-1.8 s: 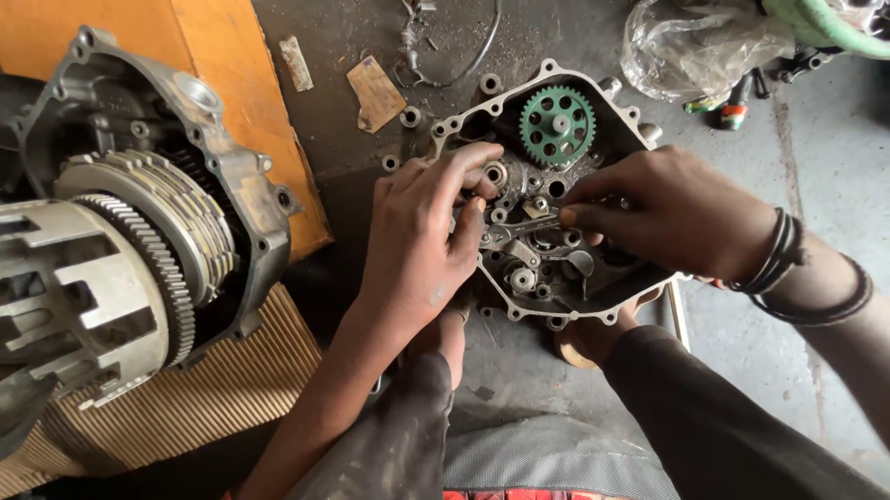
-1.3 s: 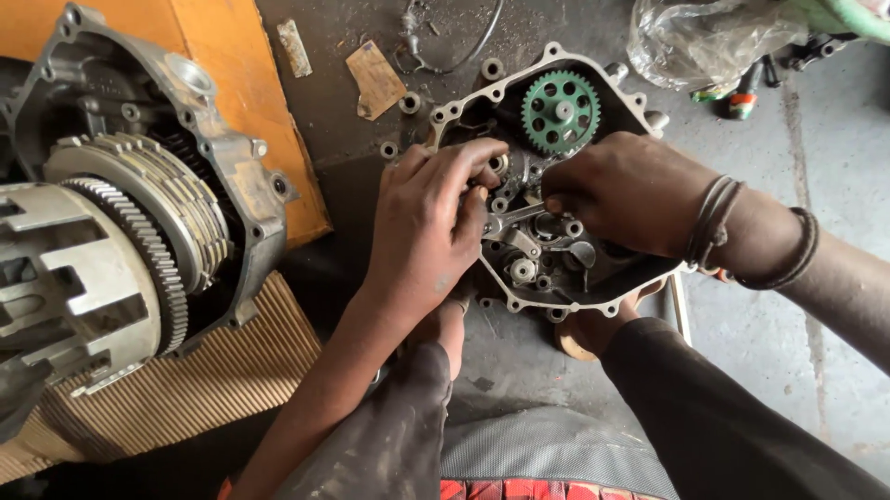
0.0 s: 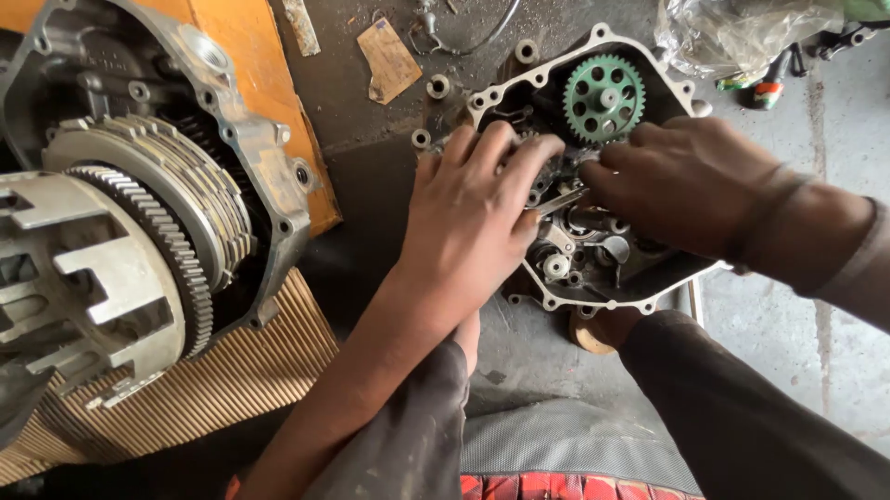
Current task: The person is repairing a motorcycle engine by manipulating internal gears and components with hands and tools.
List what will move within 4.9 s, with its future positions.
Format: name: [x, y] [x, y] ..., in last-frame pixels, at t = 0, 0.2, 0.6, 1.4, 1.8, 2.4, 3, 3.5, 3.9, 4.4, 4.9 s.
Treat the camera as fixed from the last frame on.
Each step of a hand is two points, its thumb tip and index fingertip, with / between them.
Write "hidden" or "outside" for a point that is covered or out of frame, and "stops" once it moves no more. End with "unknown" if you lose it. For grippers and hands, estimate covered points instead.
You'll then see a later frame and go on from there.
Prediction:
small open-ended spanner: [562, 201] [602, 148] [569, 174] [588, 195] [575, 173] [572, 162] [588, 131] [575, 160] [555, 167] [514, 171] [574, 61]
crankcase half with green gear: [591, 178] [591, 178] [591, 178] [591, 178] [591, 178] [591, 178] [608, 165] [631, 170] [617, 173] [624, 160] [598, 174]
left hand: [532, 210]/[548, 140] [532, 206]/[544, 123] [539, 202]/[546, 131] [519, 192]/[552, 135] [518, 194]/[550, 119] [553, 198]/[554, 102] [573, 176]/[555, 62] [503, 97]/[493, 48] [492, 91]/[499, 95] [492, 107]/[486, 73] [556, 74]/[542, 61]
right hand: [625, 203]/[605, 168] [649, 162]/[602, 128] [641, 140]/[600, 122] [634, 166]/[651, 178] [620, 128]/[620, 117] [591, 106]/[593, 97] outside outside/[577, 15] [543, 47]/[525, 60] outside/[436, 23] [616, 18]/[599, 38]

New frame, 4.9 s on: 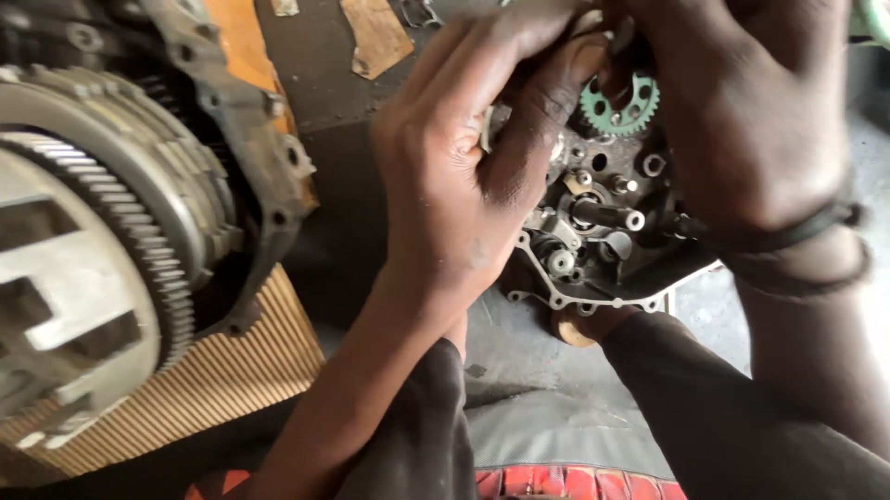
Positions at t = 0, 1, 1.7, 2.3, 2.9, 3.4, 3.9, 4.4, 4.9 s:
small open-ended spanner: [612, 35] [607, 162] [581, 170] [578, 148] [571, 134] [594, 127] [586, 132] [580, 113] [562, 106]
crankcase half with green gear: [612, 167] [612, 167] [612, 167] [612, 167] [612, 167] [612, 167] [612, 167] [612, 167] [587, 181]
left hand: [591, 51]/[577, 31] [522, 180]/[542, 78] [501, 197]/[539, 76] [495, 194]/[517, 81] [558, 180]/[539, 56] [582, 146]/[523, 56] [593, 137]/[522, 64] [592, 128]/[525, 69] [577, 131]/[519, 59]
right hand: outside/[643, 6] [673, 91]/[681, 87] [635, 110]/[646, 105] [608, 123]/[615, 92] [594, 103]/[602, 77] [620, 116]/[612, 74] [610, 119]/[596, 84] [634, 130]/[626, 101] [646, 132]/[639, 114]

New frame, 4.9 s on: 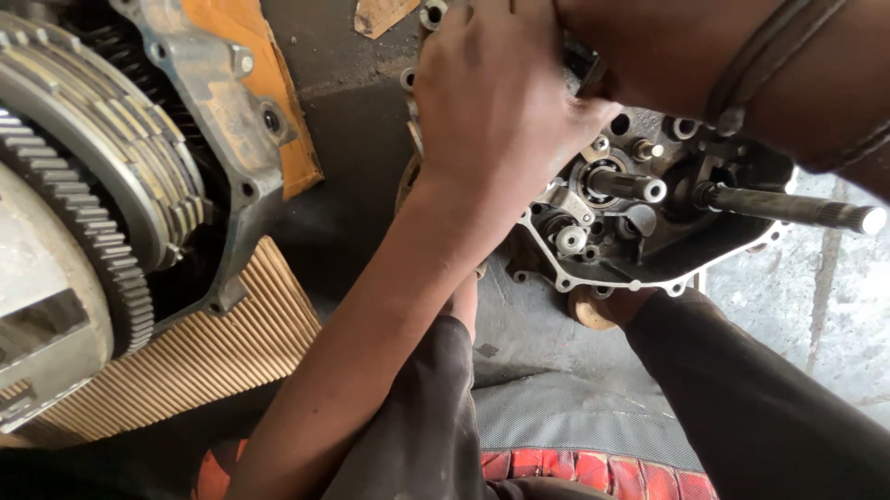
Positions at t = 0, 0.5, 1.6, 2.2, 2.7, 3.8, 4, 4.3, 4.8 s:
small open-ended spanner: [592, 76] [590, 72] [603, 83] [550, 164] hidden [577, 225] [625, 152] [605, 122] [614, 139]
crankcase half with green gear: [619, 143] [619, 147] [624, 158] [644, 164] [642, 146] [634, 148] [606, 159] [635, 156] [635, 156]
left hand: [608, 89]/[545, 6] [609, 106]/[542, 10] [638, 83]/[539, 20] [558, 67]/[543, 19] [502, 171]/[471, 74] [523, 158]/[520, 124] [529, 151]/[529, 118] [555, 157]/[568, 104] [555, 160]/[584, 99]
right hand: [685, 102]/[677, 82] [610, 16]/outside [672, 46]/[663, 39] [583, 39]/[569, 30] [477, 168]/[456, 136] [617, 197]/[614, 188] [615, 182]/[599, 153] [608, 133]/[616, 101] [637, 94]/[651, 97]

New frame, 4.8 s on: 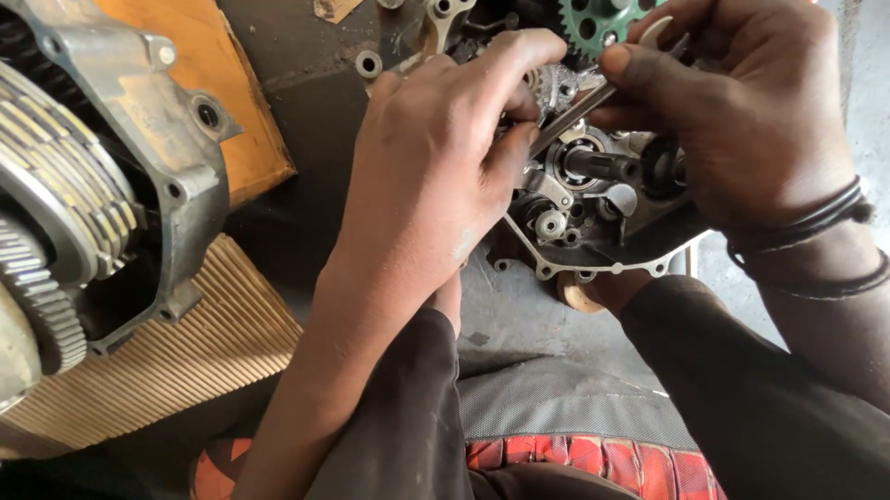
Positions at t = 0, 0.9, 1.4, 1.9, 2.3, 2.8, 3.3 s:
long combination spanner: hidden hidden hidden [713, 104] [720, 76] [712, 91] [710, 82]
left hand: [529, 126]/[551, 53] [380, 42]/[364, 46] [528, 162]/[523, 186] [496, 204]/[506, 223] [524, 166]/[511, 165] [520, 178]/[516, 188] [510, 150]/[529, 118]
right hand: [613, 47]/[628, 50] [485, 195]/[421, 151] unknown

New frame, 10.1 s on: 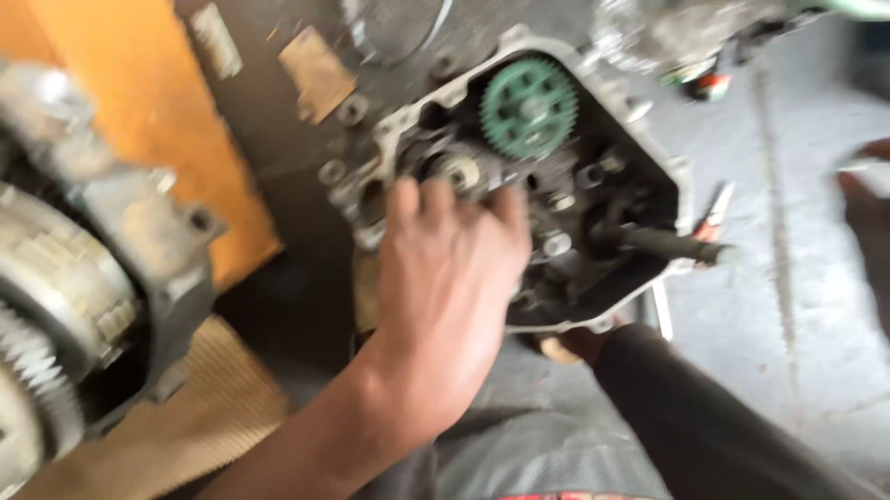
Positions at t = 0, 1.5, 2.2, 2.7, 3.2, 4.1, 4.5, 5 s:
small open-ended spanner: hidden hidden hidden [829, 369] [795, 371] [810, 396] [789, 396] [794, 401]
flat metal lever arm with roller: hidden hidden hidden hidden [829, 171] [806, 168] [784, 169] [785, 173]
left hand: [467, 242]/[475, 216] [469, 288]/[482, 254] [466, 326]/[504, 274] [720, 244]/[726, 237] [844, 203]/[817, 196] outside/[831, 185] outside/[819, 197] outside/[814, 204]
right hand: [747, 178]/[756, 159] [733, 150]/[747, 142] [720, 159]/[737, 147] [719, 244]/[707, 222] [700, 280]/[680, 229] [723, 279]/[699, 240] [698, 283]/[679, 248] [708, 284]/[678, 241]

